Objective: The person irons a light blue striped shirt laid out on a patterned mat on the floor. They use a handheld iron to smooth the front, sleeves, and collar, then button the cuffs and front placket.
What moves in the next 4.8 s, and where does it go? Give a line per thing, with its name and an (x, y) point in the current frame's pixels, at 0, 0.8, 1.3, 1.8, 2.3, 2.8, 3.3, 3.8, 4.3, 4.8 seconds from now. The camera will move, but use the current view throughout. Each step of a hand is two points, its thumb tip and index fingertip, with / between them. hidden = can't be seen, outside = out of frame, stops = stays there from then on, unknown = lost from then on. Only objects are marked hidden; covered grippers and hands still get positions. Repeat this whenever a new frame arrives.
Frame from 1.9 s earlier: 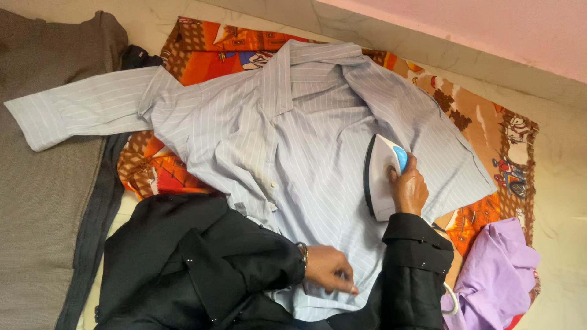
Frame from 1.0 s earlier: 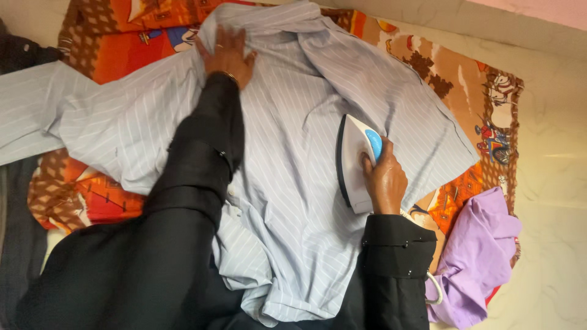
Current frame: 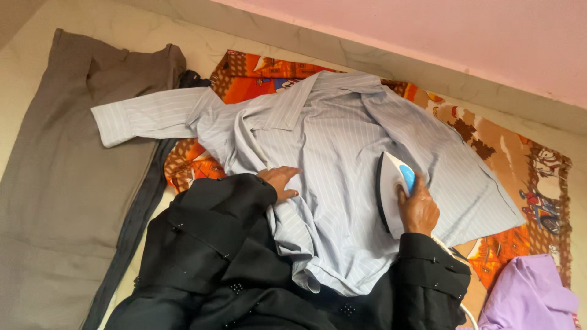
white and blue clothes iron: (395, 191) (348, 182) (322, 143) (302, 135) (248, 130) (346, 190) (347, 210) (275, 187) (383, 211) (333, 215)
light blue striped shirt: (335, 170) (326, 160) (315, 157) (289, 149) (310, 135) (315, 148) (320, 155) (323, 149) (327, 161) (331, 155)
left hand: (295, 192)/(298, 167) (260, 151)/(249, 138) (275, 141)/(262, 126) (242, 88)/(229, 78) (252, 88)/(240, 74) (293, 190)/(295, 169) (281, 199)/(275, 181) (279, 200)/(271, 192) stops
right hand: (399, 188)/(416, 173) (357, 179)/(370, 163) (336, 140)/(348, 125) (315, 135)/(327, 119) (260, 136)/(261, 116) (360, 191)/(367, 172) (357, 206)/(362, 189) (284, 191)/(285, 174) (391, 212)/(405, 202) (337, 215)/(343, 198)

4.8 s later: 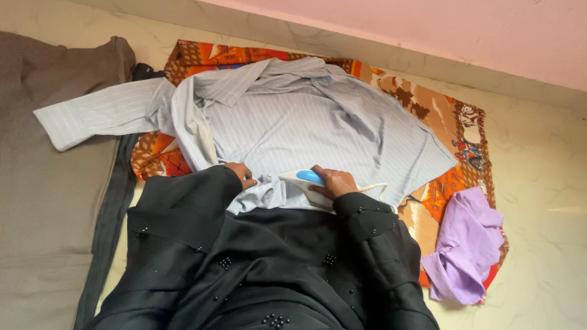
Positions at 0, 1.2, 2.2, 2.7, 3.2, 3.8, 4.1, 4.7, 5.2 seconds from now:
white and blue clothes iron: (307, 183) (440, 224) (432, 248) (432, 248) (439, 232) (444, 220) (438, 222) (360, 168) (346, 149)
light blue striped shirt: (298, 133) (299, 142) (295, 141) (298, 155) (334, 56) (287, 106) (286, 115) (282, 132) (276, 117)
left hand: (254, 184)/(249, 180) (271, 167)/(277, 155) (236, 224)/(246, 203) (201, 218)/(208, 205) (222, 14)/outside (296, 202)/(293, 202) (309, 224)/(310, 221) (311, 248)/(315, 247) (315, 244)/(312, 242)
right hand: (312, 186)/(315, 170) (436, 229)/(457, 235) (351, 188)/(351, 188) (326, 246)/(322, 222) (436, 35)/(438, 29) (430, 205)/(461, 201) (442, 227)/(465, 224) (370, 157)/(389, 143) (352, 137)/(365, 122)

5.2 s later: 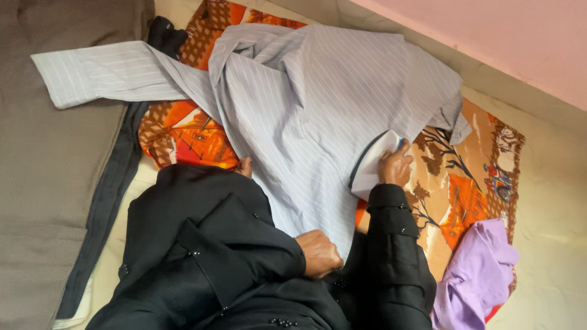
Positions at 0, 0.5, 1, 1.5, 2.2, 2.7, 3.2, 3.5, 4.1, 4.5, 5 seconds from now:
white and blue clothes iron: (378, 163) (389, 148) (327, 161) (328, 135) (347, 175) (341, 181) (367, 177) (386, 173) (461, 191) (454, 189) (360, 193)
light blue striped shirt: (316, 115) (322, 112) (320, 107) (305, 102) (315, 108) (318, 113) (320, 111) (319, 118) (356, 110) (350, 114) (340, 103)
left hand: (332, 270)/(329, 266) (332, 276)/(330, 269) (329, 277)/(336, 268) (328, 268)/(329, 266) (318, 274)/(328, 272) (318, 274)/(329, 274) (325, 267)/(336, 264) (307, 238)/(311, 229) (440, 228)/(445, 218) (313, 171)/(312, 167) (297, 149)/(296, 148)
right hand: (388, 151)/(407, 139) (401, 142)/(418, 128) (334, 159)/(341, 134) (335, 131)/(345, 106) (352, 174)/(362, 149) (348, 178)/(359, 152) (372, 174)/(390, 152) (391, 170)/(411, 152) (458, 196)/(491, 194) (459, 189)/(496, 181) (362, 186)/(369, 162)

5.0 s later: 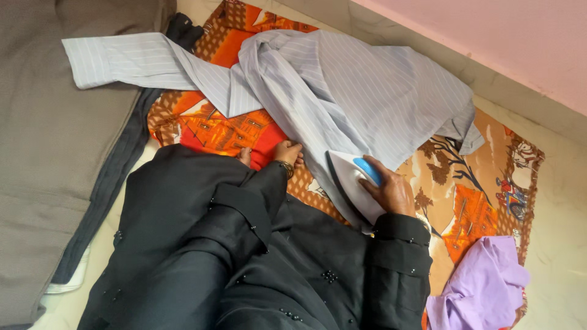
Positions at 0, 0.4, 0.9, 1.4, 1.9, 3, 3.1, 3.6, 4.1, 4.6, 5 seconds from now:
white and blue clothes iron: (356, 185) (366, 175) (356, 176) (335, 170) (322, 188) (395, 188) (413, 188) (412, 197) (418, 208) stops
light blue striped shirt: (344, 101) (343, 98) (337, 98) (333, 101) (337, 108) (345, 110) (347, 108) (355, 111) (360, 114) (360, 116) (358, 127)
left hand: (300, 145)/(299, 144) (297, 128)/(283, 125) (298, 135)/(292, 137) (283, 134)/(276, 134) (274, 142)/(269, 137) (286, 143)/(281, 139) (290, 143)/(285, 140) (301, 154)/(299, 168) (315, 157)/(307, 163) (301, 120)/(279, 97) (276, 105)/(293, 86)
right hand: (359, 180)/(367, 155) (370, 173)/(381, 152) (360, 173)/(368, 151) (340, 163)/(348, 140) (328, 184)/(332, 158) (402, 189)/(426, 177) (419, 188)/(447, 179) (410, 189)/(440, 181) (326, 191)/(327, 189) (318, 215)/(313, 212) (315, 216)/(312, 212)

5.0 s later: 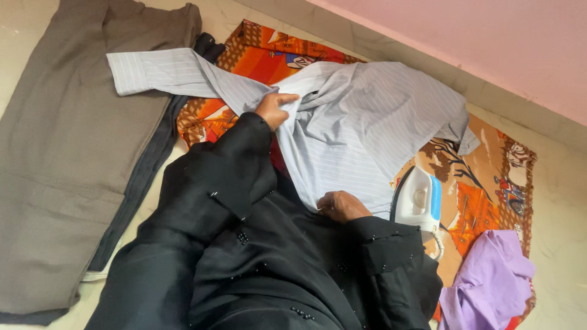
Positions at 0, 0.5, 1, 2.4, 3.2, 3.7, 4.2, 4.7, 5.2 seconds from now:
white and blue clothes iron: (418, 199) (414, 191) (416, 195) (417, 198) (419, 184) (408, 181) (409, 180) (360, 162) (336, 171)
light blue striped shirt: (358, 128) (347, 134) (354, 135) (385, 141) (360, 134) (351, 133) (351, 134) (350, 126) (354, 131)
left hand: (284, 114)/(299, 97) (259, 134)/(268, 115) (269, 139)/(273, 115) (383, 128)/(379, 129) (280, 107)/(280, 119) (312, 163)/(312, 157) (339, 195)/(342, 189) (279, 125)/(272, 120) (270, 112)/(254, 115)
right hand: (323, 211)/(320, 208) (415, 177)/(434, 174) (419, 193)/(433, 199) (418, 197)/(431, 199) (424, 187)/(440, 187) (413, 182)/(429, 182) (414, 182)/(430, 178) (368, 172)/(381, 157) (345, 177)/(354, 162)

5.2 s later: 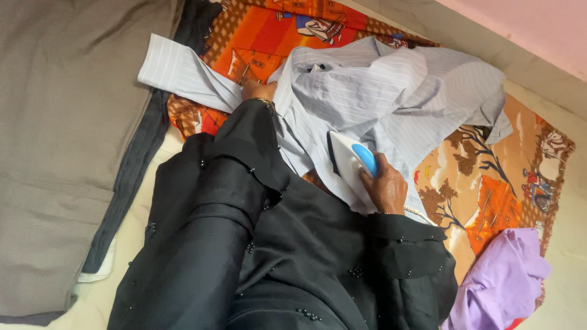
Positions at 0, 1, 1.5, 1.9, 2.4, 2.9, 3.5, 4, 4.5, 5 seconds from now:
white and blue clothes iron: (353, 165) (343, 174) (311, 169) (281, 136) (303, 161) (279, 136) (325, 169) (501, 203) (460, 200) (454, 186)
light blue striped shirt: (371, 110) (368, 115) (360, 112) (356, 108) (351, 106) (354, 107) (362, 108) (362, 122) (364, 123) (362, 118)
left hand: (276, 84)/(258, 87) (266, 77)/(262, 73) (246, 99)/(246, 89) (250, 93)/(252, 84) (244, 81)/(249, 74) (249, 89)/(252, 81) (248, 93)/(251, 85) (253, 98)/(249, 87) (258, 71)/(249, 74) (264, 59)/(261, 63)
right hand: (361, 170)/(372, 154) (351, 177)/(361, 166) (321, 173)/(328, 158) (285, 142)/(296, 131) (307, 164)/(318, 150) (281, 141)/(294, 130) (334, 168)/(347, 156) (500, 210)/(529, 213) (467, 202)/(486, 210) (457, 171)/(482, 166)

